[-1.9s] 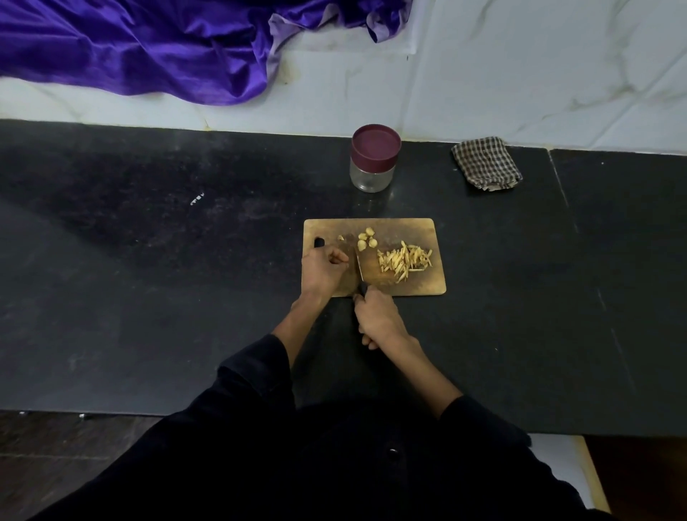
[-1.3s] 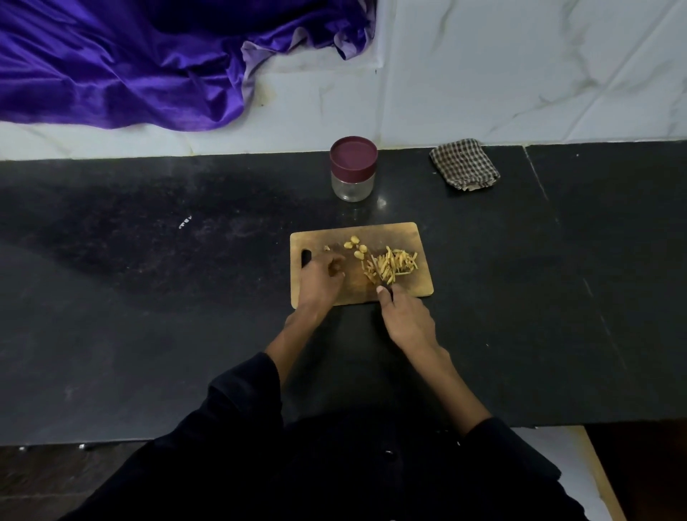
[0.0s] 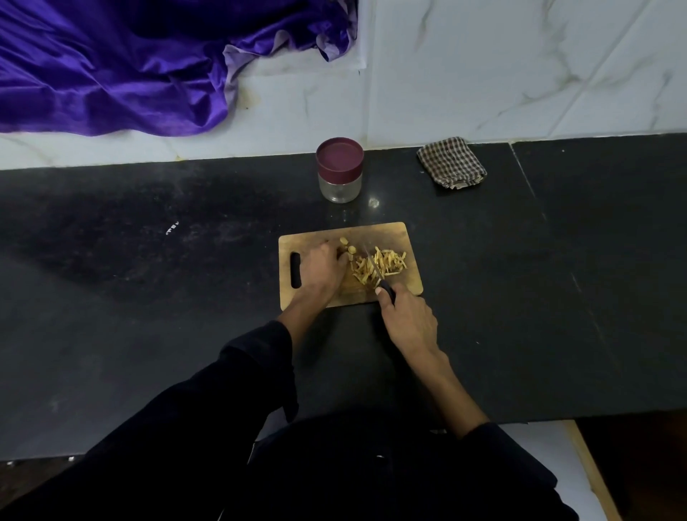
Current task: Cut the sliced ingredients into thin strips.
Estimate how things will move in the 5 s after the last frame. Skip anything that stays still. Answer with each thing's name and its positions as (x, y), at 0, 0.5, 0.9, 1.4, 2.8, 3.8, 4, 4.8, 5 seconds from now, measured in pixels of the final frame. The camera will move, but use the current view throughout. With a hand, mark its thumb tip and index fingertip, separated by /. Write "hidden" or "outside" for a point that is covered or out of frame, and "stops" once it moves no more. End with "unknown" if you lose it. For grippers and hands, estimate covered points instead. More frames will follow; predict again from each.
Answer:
black-handled knife: (380, 279) (379, 281) (381, 282) (384, 282) (379, 282) (344, 288) (343, 288) (355, 310) (349, 301)
ginger slice: (350, 257) (348, 257) (335, 272) (336, 281) stops
ginger slice: (352, 249) (352, 249) (352, 249) (351, 250) (336, 278) stops
left hand: (344, 253)/(342, 251) (348, 254)/(341, 251) (333, 270)/(333, 269) (344, 252)/(343, 248) (331, 274)/(334, 273) (327, 284)/(331, 272) stops
right hand: (379, 287)/(386, 292) (378, 288)/(385, 293) (380, 289)/(387, 289) (384, 287)/(389, 286) (379, 287)/(383, 293) (339, 301)/(347, 304) (341, 304)/(348, 304) (352, 320)/(359, 320) (349, 314)/(355, 312)

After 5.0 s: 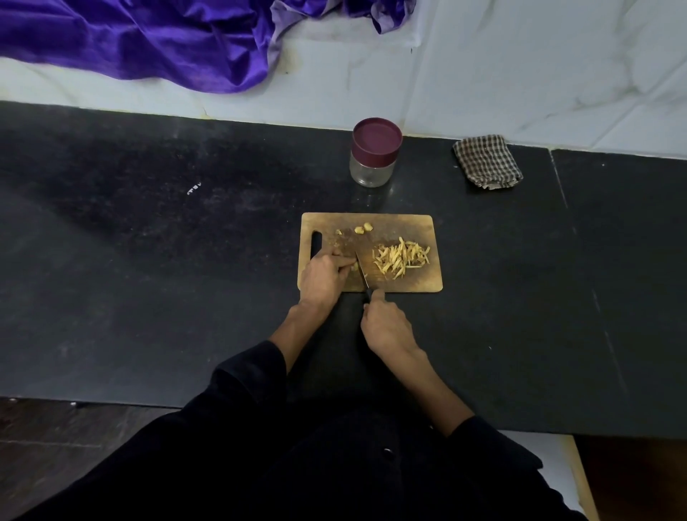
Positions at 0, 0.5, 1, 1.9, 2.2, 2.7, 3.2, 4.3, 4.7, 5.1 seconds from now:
black-handled knife: (367, 289) (371, 280) (363, 281) (361, 282) (362, 287) (369, 285) (354, 289) (403, 275) (407, 269) (402, 268)
left hand: (348, 268)/(352, 260) (348, 267)/(352, 256) (348, 267)/(353, 260) (344, 268)/(349, 261) (343, 278)/(350, 270) (340, 276)/(349, 267) (327, 266)/(336, 254) (357, 243)/(362, 226) (358, 229)/(359, 226) (362, 228)/(363, 224)
right hand: (366, 302)/(371, 301) (366, 292)/(373, 290) (362, 297)/(367, 293) (357, 296)/(365, 297) (362, 304)/(365, 300) (364, 299)/(370, 302) (353, 302)/(359, 304) (402, 287)/(406, 287) (405, 281)/(408, 282) (398, 281)/(402, 280)

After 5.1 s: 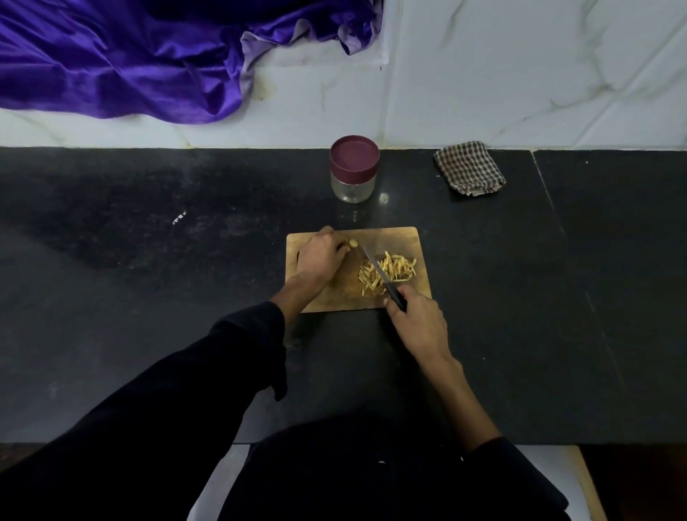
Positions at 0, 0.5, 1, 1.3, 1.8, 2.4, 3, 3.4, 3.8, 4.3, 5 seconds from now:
black-handled knife: (388, 284) (378, 285) (386, 284) (393, 280) (388, 281) (385, 289) (383, 290) (365, 296) (357, 296) (352, 305) (357, 301)
ginger slice: (346, 247) (335, 285) stops
ginger slice: (353, 244) (353, 244) (353, 244) (354, 245) (336, 263) (334, 278) stops
left hand: (346, 246)/(347, 240) (332, 284)/(334, 278) (335, 262)/(334, 246) (351, 244)/(348, 237) (332, 260)/(335, 257) (327, 272)/(331, 273) (337, 282)/(333, 269) (335, 289)/(336, 272) (328, 282)/(329, 271) (330, 286)/(331, 272) (329, 279)/(330, 278)
right hand: (384, 297)/(389, 295) (379, 300)/(384, 299) (384, 296)/(388, 296) (390, 293)/(392, 291) (385, 296)/(389, 296) (382, 303)/(386, 303) (380, 303)/(385, 305) (362, 310)/(367, 307) (352, 309)/(357, 311) (349, 319)/(355, 317) (351, 316)/(357, 316)

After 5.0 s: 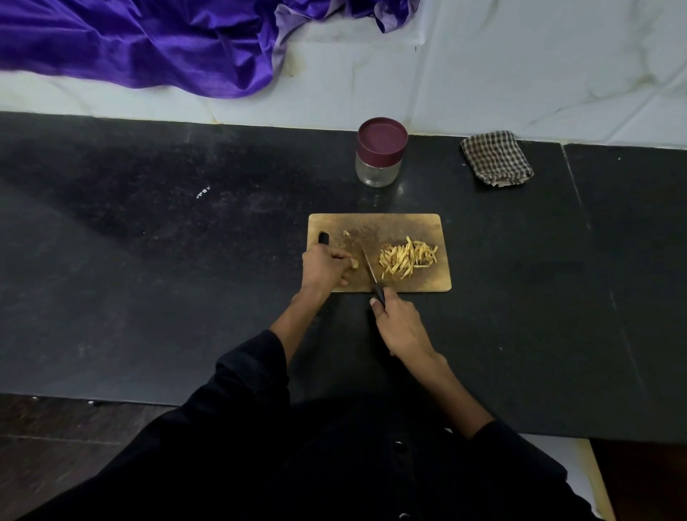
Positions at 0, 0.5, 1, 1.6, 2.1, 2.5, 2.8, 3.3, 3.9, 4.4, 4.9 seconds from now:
black-handled knife: (377, 284) (363, 278) (370, 291) (362, 279) (363, 285) (371, 292) (381, 285) (368, 284) (362, 282) (375, 288) (365, 280)
right hand: (371, 298)/(376, 298) (357, 291)/(364, 297) (368, 304)/(375, 307) (355, 292)/(363, 297) (358, 300)/(363, 304) (369, 305)/(375, 309) (374, 298)/(380, 305) (360, 298)/(367, 306) (356, 296)/(361, 302) (370, 301)/(375, 308) (359, 293)/(363, 301)

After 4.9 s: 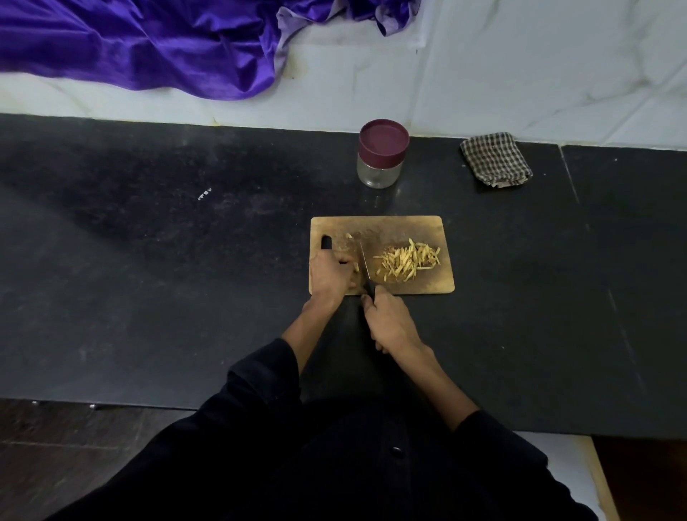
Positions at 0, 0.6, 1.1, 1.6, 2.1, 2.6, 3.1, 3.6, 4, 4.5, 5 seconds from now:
black-handled knife: (368, 280) (364, 283) (385, 284) (367, 283) (364, 282) (361, 284) (362, 286) (362, 269) (386, 273) (407, 270) (423, 282)
left hand: (349, 264)/(357, 266) (350, 265)/(356, 265) (347, 264)/(352, 263) (347, 271)/(354, 268) (347, 271)/(355, 270) (349, 271)/(355, 271) (331, 266)/(342, 254) (328, 266)/(338, 258) (330, 266)/(340, 259) (352, 259)/(361, 240) (375, 264)/(388, 235)
right hand: (363, 294)/(367, 302) (361, 299)/(367, 302) (376, 299)/(382, 306) (360, 297)/(366, 305) (360, 297)/(367, 301) (361, 301)/(368, 303) (357, 301)/(365, 308) (356, 283)/(362, 290) (379, 284)/(384, 293) (403, 280)/(410, 276) (415, 289)/(418, 288)

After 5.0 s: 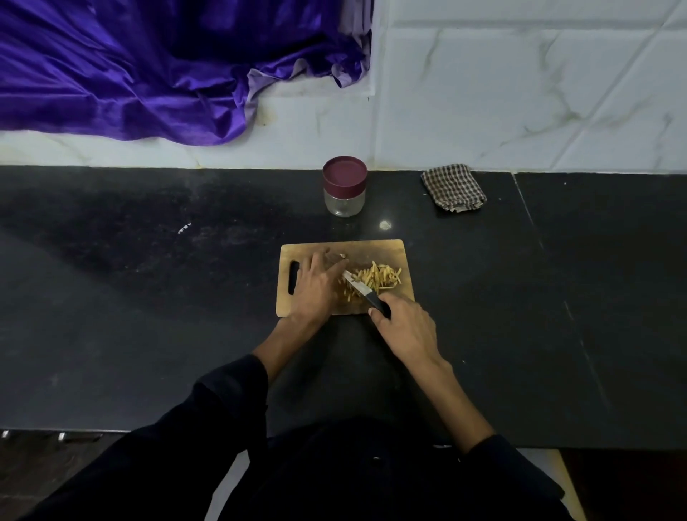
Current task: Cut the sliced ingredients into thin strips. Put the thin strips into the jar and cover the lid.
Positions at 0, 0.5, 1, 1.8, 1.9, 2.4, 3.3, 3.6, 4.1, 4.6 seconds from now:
black-handled knife: (370, 295) (368, 296) (384, 291) (437, 280) (437, 280) (448, 274) (456, 271) stops
clear jar: (345, 202) (345, 202) (345, 202) (345, 202) (345, 202) (345, 202) (340, 203) (318, 195) (310, 271) (309, 283)
maroon jar lid: (345, 175) (345, 175) (345, 175) (345, 175) (345, 175) (345, 175) (339, 173) (343, 177) (342, 268) (338, 281)
left hand: (336, 284)/(347, 257) (338, 289)/(349, 265) (343, 288)/(359, 256) (415, 267)/(413, 246) (409, 268)/(409, 248) (354, 274)/(355, 253) (312, 225)/(302, 198) (309, 221)/(286, 194) (296, 236)/(308, 243) (299, 248)/(320, 262)
right hand: (371, 305)/(376, 305) (370, 308)/(375, 308) (398, 294)/(395, 293) (456, 275)/(458, 278) (456, 278)/(458, 279) (433, 260)/(446, 256) (321, 190)/(340, 158) (324, 180)/(349, 155) (330, 252)/(337, 247) (332, 274)/(340, 245)

